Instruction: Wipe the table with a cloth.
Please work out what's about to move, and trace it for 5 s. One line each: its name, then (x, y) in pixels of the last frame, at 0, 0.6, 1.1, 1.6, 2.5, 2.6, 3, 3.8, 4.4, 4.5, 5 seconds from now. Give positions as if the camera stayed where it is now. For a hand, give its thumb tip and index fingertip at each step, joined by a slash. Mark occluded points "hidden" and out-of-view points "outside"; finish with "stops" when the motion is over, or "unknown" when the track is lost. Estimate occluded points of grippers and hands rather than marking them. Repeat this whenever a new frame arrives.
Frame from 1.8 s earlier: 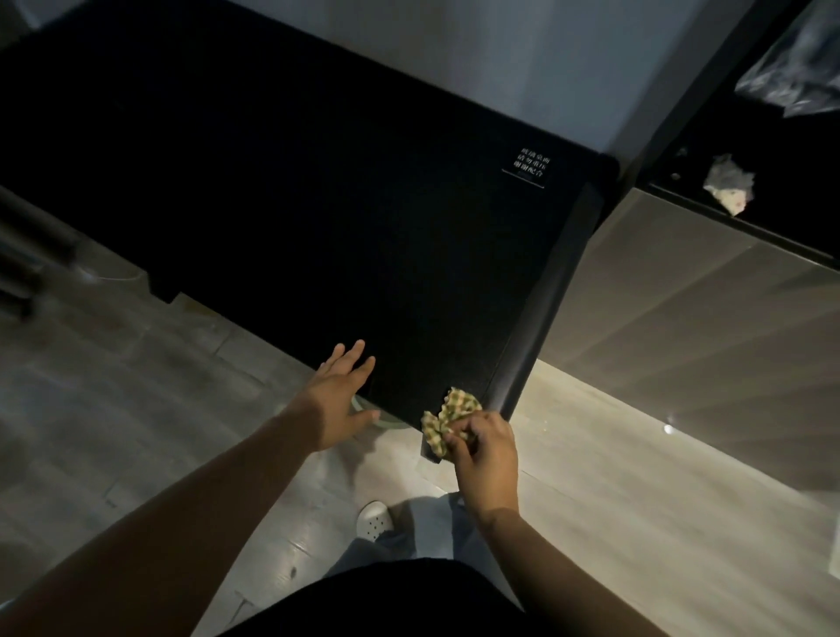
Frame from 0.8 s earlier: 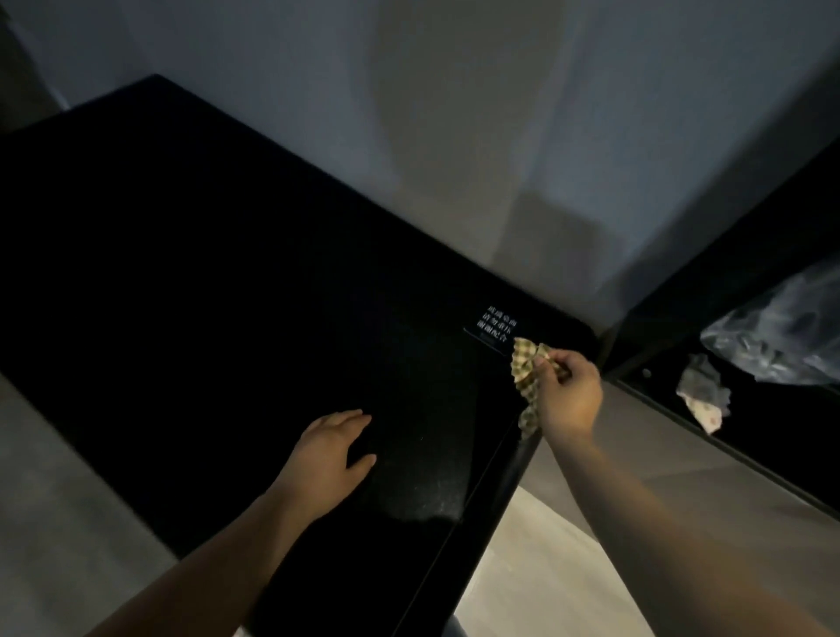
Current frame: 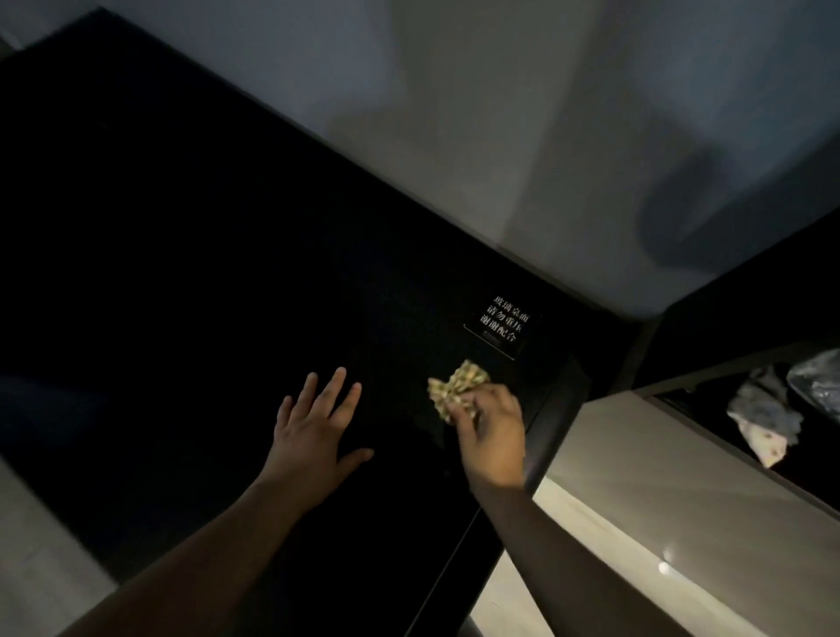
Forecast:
yellow checkered cloth: (458, 390) (438, 409) (452, 394) (422, 449) outside outside (333, 586) (511, 292) (467, 307) (493, 274) (408, 345)
left hand: (373, 446)/(355, 374) (348, 449)/(339, 388) (269, 531)/(259, 458) (218, 581)/(216, 505) (208, 593)/(204, 510) (208, 593)/(206, 509) (217, 565)/(218, 497) (334, 442)/(303, 380) (333, 440)/(303, 374) stops
right hand: (454, 406)/(457, 406) (444, 424)/(441, 418) (453, 403)/(457, 396) (425, 449)/(430, 440) outside outside (347, 575)/(341, 577) (521, 281)/(529, 279) (481, 296)/(480, 294) (501, 265)/(507, 260) (414, 349)/(413, 343)

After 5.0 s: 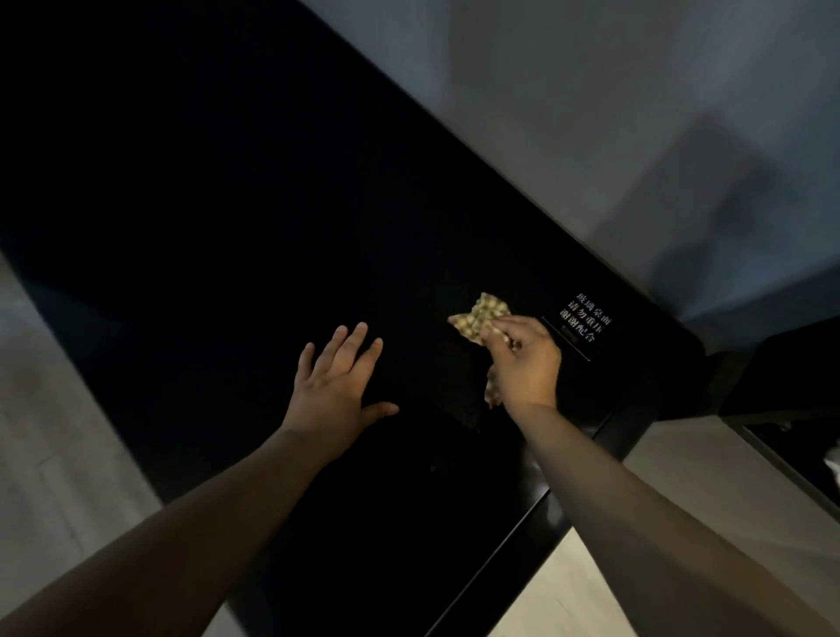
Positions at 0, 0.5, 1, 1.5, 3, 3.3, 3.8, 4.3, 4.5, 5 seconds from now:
yellow checkered cloth: (483, 323) (407, 403) (403, 393) (395, 426) (493, 394) (548, 297) (561, 245) (533, 244) (551, 235) (545, 232)
left hand: (396, 402)/(376, 329) (319, 429)/(308, 371) (241, 491)/(233, 419) (197, 511)/(197, 426) (246, 405)/(259, 337) (329, 333)/(333, 273) (335, 327)/(337, 273) (339, 337)/(338, 282) stops
right hand: (489, 328)/(488, 322) (414, 429)/(404, 412) (401, 416)/(399, 405) (388, 429)/(400, 422) (513, 381)/(520, 381) (567, 285)/(575, 284) (567, 246)/(573, 243) (543, 243)/(543, 243) (551, 243)/(556, 241) (550, 226)/(562, 226)

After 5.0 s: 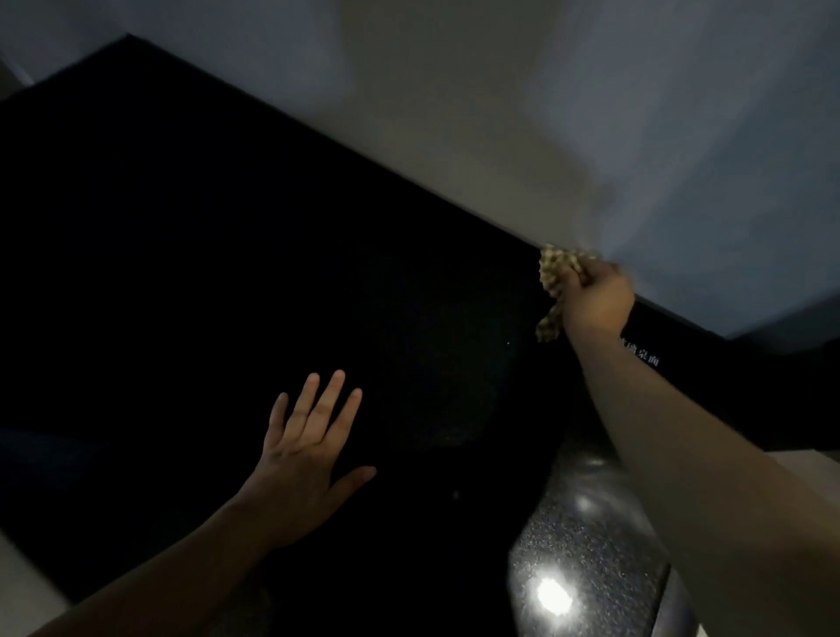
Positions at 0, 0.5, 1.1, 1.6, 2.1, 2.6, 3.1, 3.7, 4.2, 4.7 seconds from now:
yellow checkered cloth: (558, 277) (477, 353) (403, 439) (375, 478) (379, 493) outside (350, 613) (517, 312) (523, 268) (508, 250)
left hand: (373, 467)/(356, 396) (370, 458)/(349, 376) (256, 522)/(265, 434) (260, 519)/(263, 438) (150, 618)/(181, 530) outside/(96, 565) (105, 624)/(128, 533) (263, 393)/(273, 340) (288, 363)/(300, 310) (294, 373)/(294, 328)
right hand: (564, 271)/(574, 266) (483, 355)/(483, 350) (419, 448)/(413, 440) (379, 502)/(375, 492) (370, 512)/(383, 501) outside (369, 599)/(380, 590) (534, 297)/(542, 294) (522, 276)/(529, 268) (508, 236)/(526, 235)

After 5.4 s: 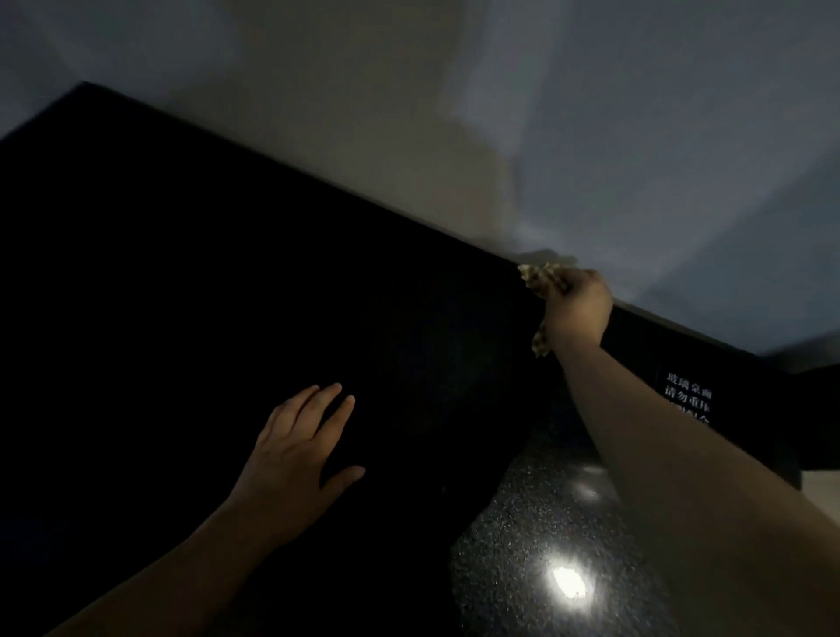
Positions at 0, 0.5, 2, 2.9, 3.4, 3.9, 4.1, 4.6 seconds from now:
yellow checkered cloth: (542, 285) (491, 370) (498, 436) (375, 619) outside outside (446, 483) (502, 286)
left hand: (365, 463)/(344, 405) (363, 464)/(348, 396) (254, 624)/(267, 511) outside outside outside/(87, 618) (152, 605)/(169, 502) (311, 406)/(295, 335)
right hand: (551, 279)/(553, 273) (499, 373)/(494, 365) (501, 444)/(502, 429) outside/(374, 630) outside outside/(410, 609) (459, 472)/(474, 453) (511, 283)/(518, 277)

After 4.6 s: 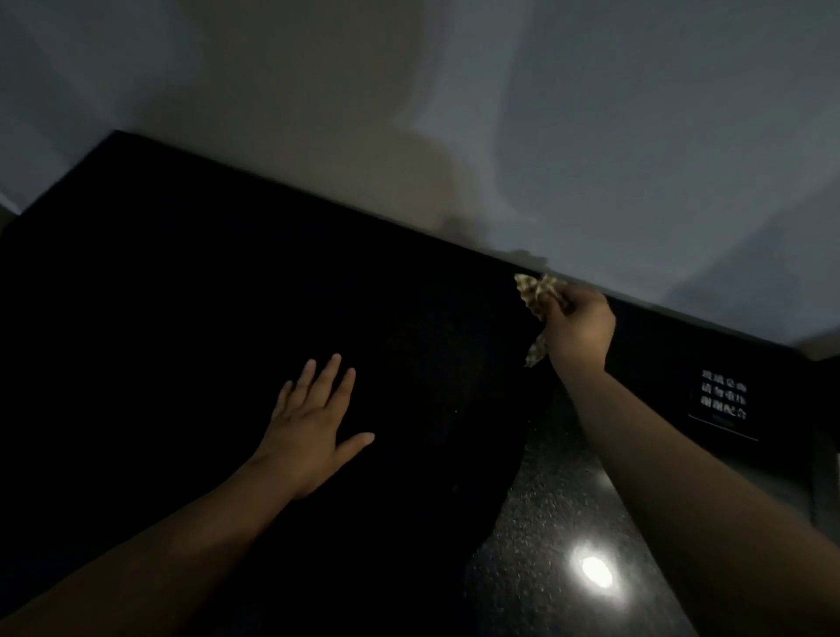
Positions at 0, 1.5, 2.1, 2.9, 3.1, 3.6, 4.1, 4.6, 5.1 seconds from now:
yellow checkered cloth: (538, 299) (508, 331) (506, 357) (452, 435) (440, 470) (415, 503) (391, 586) (397, 603) outside
left hand: (374, 428)/(349, 361) (381, 433)/(350, 362) (375, 433)/(350, 363) (315, 488)/(295, 424) (311, 495)/(294, 429) (312, 493)/(294, 430) (311, 495)/(293, 433) (248, 603)/(250, 534) (246, 601)/(248, 534)
right hand: (548, 296)/(552, 290) (508, 345)/(510, 335) (502, 377)/(503, 362) (451, 457)/(451, 438) (445, 484)/(442, 467) (417, 528)/(412, 511) (388, 617)/(385, 599) (389, 626)/(395, 607) outside

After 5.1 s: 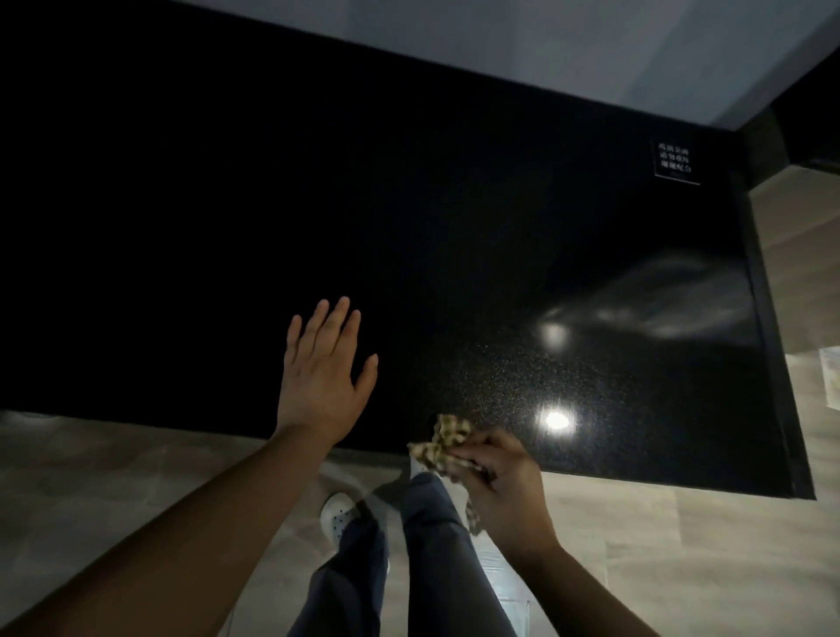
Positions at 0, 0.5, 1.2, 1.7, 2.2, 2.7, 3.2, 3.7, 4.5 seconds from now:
yellow checkered cloth: (442, 445) (492, 247) (503, 91) (479, 96) (490, 82) (474, 140) (439, 200) (444, 217) (448, 251)
left hand: (370, 352)/(349, 312) (364, 255)/(341, 227) (369, 206)/(349, 187) (368, 207)/(349, 190) (366, 206)/(349, 189) (365, 209)/(347, 188) (364, 207)/(346, 185) stops
right hand: (451, 466)/(446, 445) (498, 250)/(498, 236) (508, 81)/(510, 75) (479, 106)/(482, 101) (493, 78)/(498, 79) (475, 142)/(477, 139) (437, 209)/(438, 202) (446, 232)/(445, 225) (448, 260)/(448, 257)

